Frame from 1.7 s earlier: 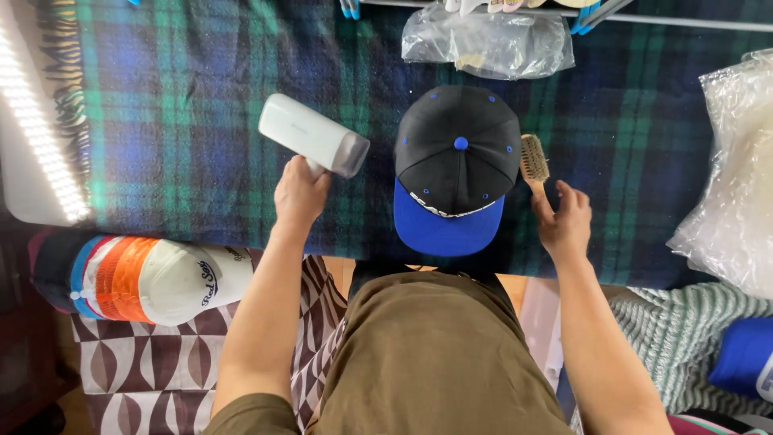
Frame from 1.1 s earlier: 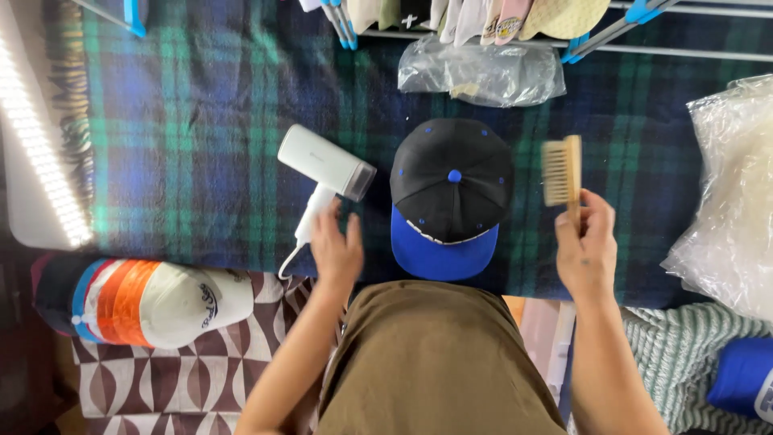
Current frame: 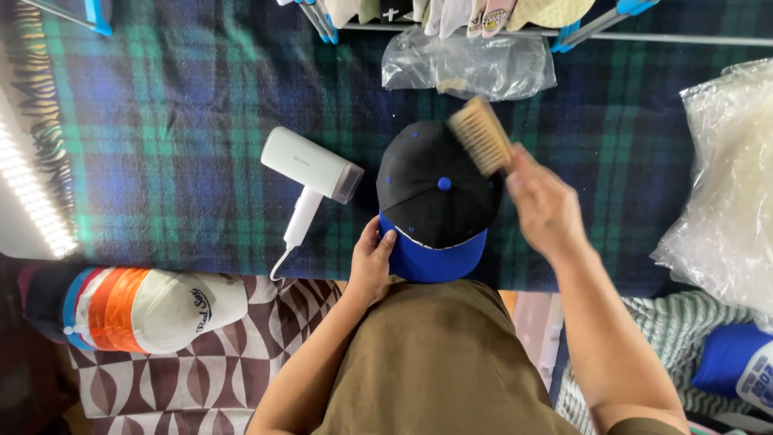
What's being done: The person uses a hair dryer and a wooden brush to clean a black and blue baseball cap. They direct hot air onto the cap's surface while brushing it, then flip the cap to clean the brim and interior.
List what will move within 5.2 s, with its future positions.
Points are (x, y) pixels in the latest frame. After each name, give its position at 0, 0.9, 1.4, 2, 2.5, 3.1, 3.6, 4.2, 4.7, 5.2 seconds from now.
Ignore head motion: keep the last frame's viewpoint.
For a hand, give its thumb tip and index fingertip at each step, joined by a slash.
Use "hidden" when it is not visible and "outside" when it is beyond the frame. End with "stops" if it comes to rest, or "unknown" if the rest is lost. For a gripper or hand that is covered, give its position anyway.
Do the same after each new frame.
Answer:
wooden brush: (488, 143) (420, 143) (409, 116) (399, 165) (362, 214) (361, 224) (471, 247) (395, 270) (470, 263) (528, 215)
black and blue baseball cap: (438, 199) (458, 189) (439, 201) (434, 208) (437, 206) (439, 203) (438, 210) (444, 189) (445, 191) (442, 195)
left hand: (395, 231)/(388, 212) (409, 190)/(396, 144) (396, 117)/(396, 112) (374, 185)/(365, 149) (360, 225)/(354, 206) (362, 249)/(347, 228) (446, 292)/(439, 261) (356, 235)/(391, 235) (391, 237)/(397, 230) (389, 236)/(394, 230)
right hand: (509, 190)/(507, 165) (427, 236)/(429, 214) (504, 194)/(507, 177) (494, 192)/(502, 162) (497, 189)/(505, 159) (498, 193)/(508, 164) (467, 270)/(462, 254) (415, 286)/(419, 265) (483, 281)/(504, 277) (513, 243)/(520, 243)

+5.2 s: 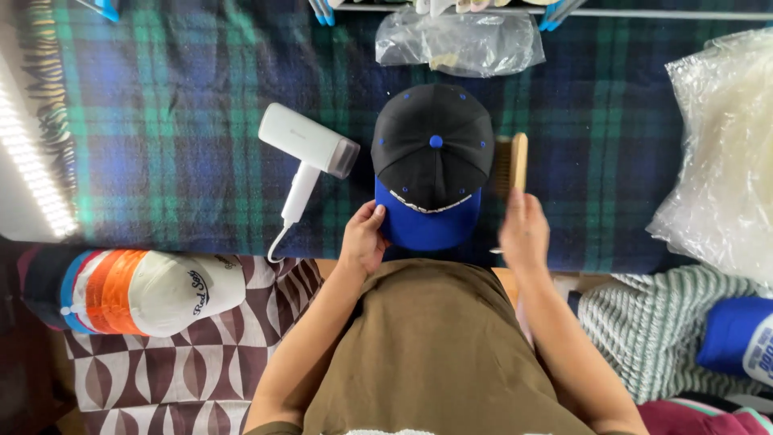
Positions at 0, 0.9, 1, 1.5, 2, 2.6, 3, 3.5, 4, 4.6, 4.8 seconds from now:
wooden brush: (515, 174) (491, 135) (453, 124) (478, 70) (489, 58) (459, 65) (515, 115) (502, 163) (487, 189) (544, 176) (519, 161)
right hand: (501, 203)/(508, 204) (500, 155)/(505, 161) (471, 140)/(485, 133) (506, 82)/(516, 94) (515, 70)/(516, 95) (458, 53)/(495, 75) (528, 108)/(529, 130) (518, 176)/(500, 191) (503, 212)/(505, 204) (538, 199)/(533, 200) (527, 188)/(519, 196)

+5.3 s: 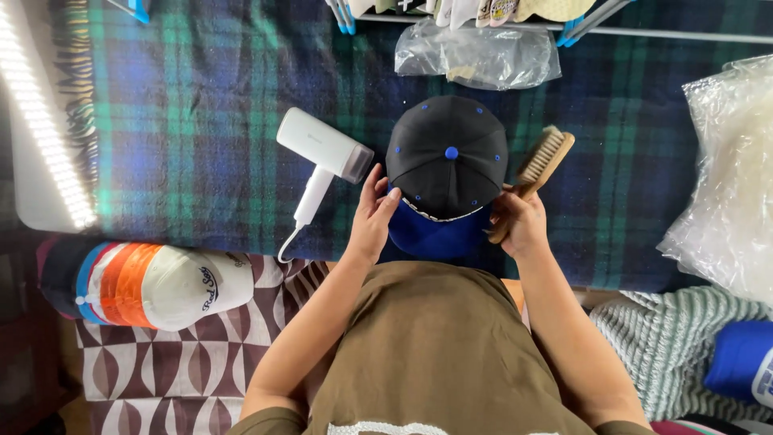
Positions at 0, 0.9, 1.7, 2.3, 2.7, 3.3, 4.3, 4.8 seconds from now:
wooden brush: (540, 169) (528, 166) (539, 143) (551, 98) (609, 103) (734, 173) (432, 238) (625, 160)
black and blue baseball cap: (446, 174) (445, 171) (450, 164) (454, 115) (466, 107) (536, 219) (491, 223) (482, 222)
left hand: (398, 189)/(379, 166) (388, 184)/(382, 168) (393, 157)/(392, 144) (390, 118)/(386, 110) (415, 148)/(399, 111) (445, 296)/(457, 268) (439, 255)/(435, 223) (436, 255)/(425, 210)
right hand: (497, 191)/(513, 197) (514, 183)/(515, 189) (520, 153)/(510, 159) (520, 112)/(518, 117) (518, 146)/(541, 137) (643, 219)/(640, 250) (478, 239)/(476, 217) (604, 190)/(635, 169)

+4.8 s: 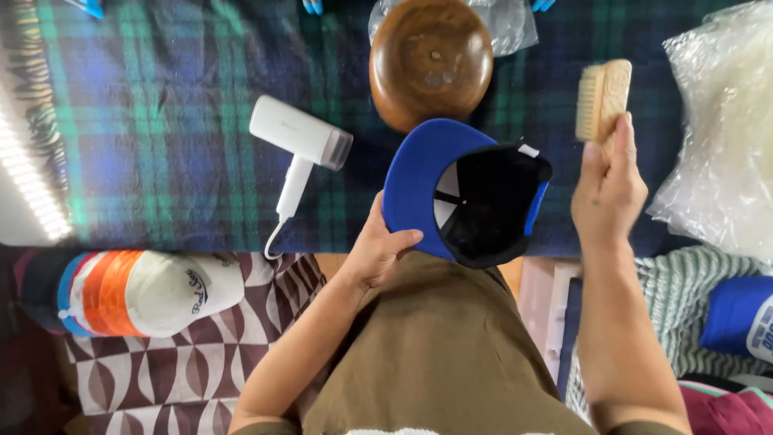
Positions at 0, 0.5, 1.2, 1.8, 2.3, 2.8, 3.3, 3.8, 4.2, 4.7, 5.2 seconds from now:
wooden brush: (605, 114) (460, 240) (638, 188) (524, 214) (486, 224) (595, 182) (517, 154) (514, 220) stops
black and blue baseball cap: (465, 193) (468, 156) (470, 155) (451, 166) (456, 167) (447, 165) (416, 194) (454, 211) (466, 207) (450, 187) (444, 202)
left hand: (421, 231)/(407, 187) (383, 174)/(393, 157) (394, 203)/(389, 174) (397, 131)/(392, 87) (434, 108)/(439, 63) (375, 166)/(365, 127) (337, 188)/(334, 176) (410, 306)/(431, 312) (366, 229)/(355, 191) (370, 210)/(351, 136) (368, 190)/(371, 186)
right hand: (585, 148)/(616, 121) (496, 270)/(493, 242) (612, 237)/(644, 210) (555, 236)/(551, 216) (521, 235)/(504, 210) (591, 223)/(580, 201) (506, 175)/(517, 172) (524, 200)/(526, 148) (524, 186)/(533, 114) (523, 195)/(538, 119) (535, 178)/(519, 186)

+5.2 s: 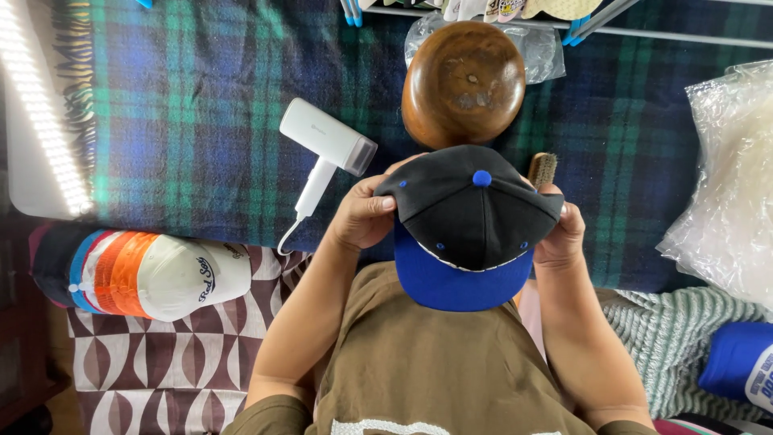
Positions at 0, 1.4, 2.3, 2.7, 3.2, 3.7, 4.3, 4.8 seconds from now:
wooden brush: (542, 172) (542, 172) (542, 172) (542, 172) (542, 172) (542, 172) (542, 172) (543, 195)
black and blue baseball cap: (469, 225) (466, 223) (460, 224) (468, 226) (476, 245) (469, 232) (468, 205) (460, 220)
left hand: (397, 205)/(400, 201) (415, 180)/(442, 138) (463, 166)/(464, 156) (446, 154)/(442, 163) (455, 202)/(472, 202) (401, 166)/(413, 166) (412, 199)/(436, 188) (413, 213)/(438, 198)
right hand: (559, 212)/(543, 218) (505, 222)/(501, 208) (526, 192)/(519, 159) (525, 187)/(536, 176) (499, 221)/(522, 234) (547, 189)/(532, 192) (537, 191)/(529, 168) (535, 198)/(543, 200)

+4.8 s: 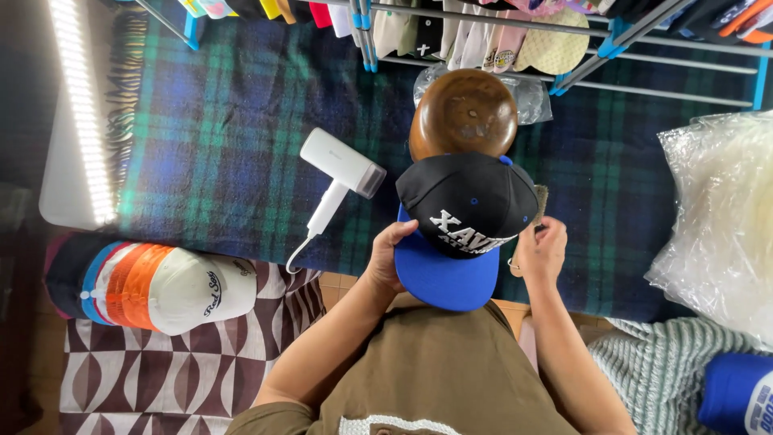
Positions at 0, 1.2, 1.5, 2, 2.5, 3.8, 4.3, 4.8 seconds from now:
wooden brush: (536, 213) (541, 160) (566, 156) (546, 182) (623, 148) (590, 166) (571, 161) (598, 169)
black and blue baseball cap: (463, 227) (478, 242) (476, 240) (460, 238) (456, 234) (457, 218) (454, 220) (477, 224)
left hand: (421, 220)/(443, 208) (448, 273)/(461, 212) (433, 270)/(447, 209) (418, 258)/(439, 201) (417, 247)/(429, 193) (402, 193)/(420, 185) (407, 204)/(440, 196) (366, 212)/(447, 192)
right hand: (529, 219)/(537, 223) (536, 202)/(542, 213) (565, 210)/(565, 184) (572, 237)/(567, 211) (618, 202)/(632, 176) (581, 225)/(588, 214) (560, 213)/(574, 189) (579, 206)/(600, 194)

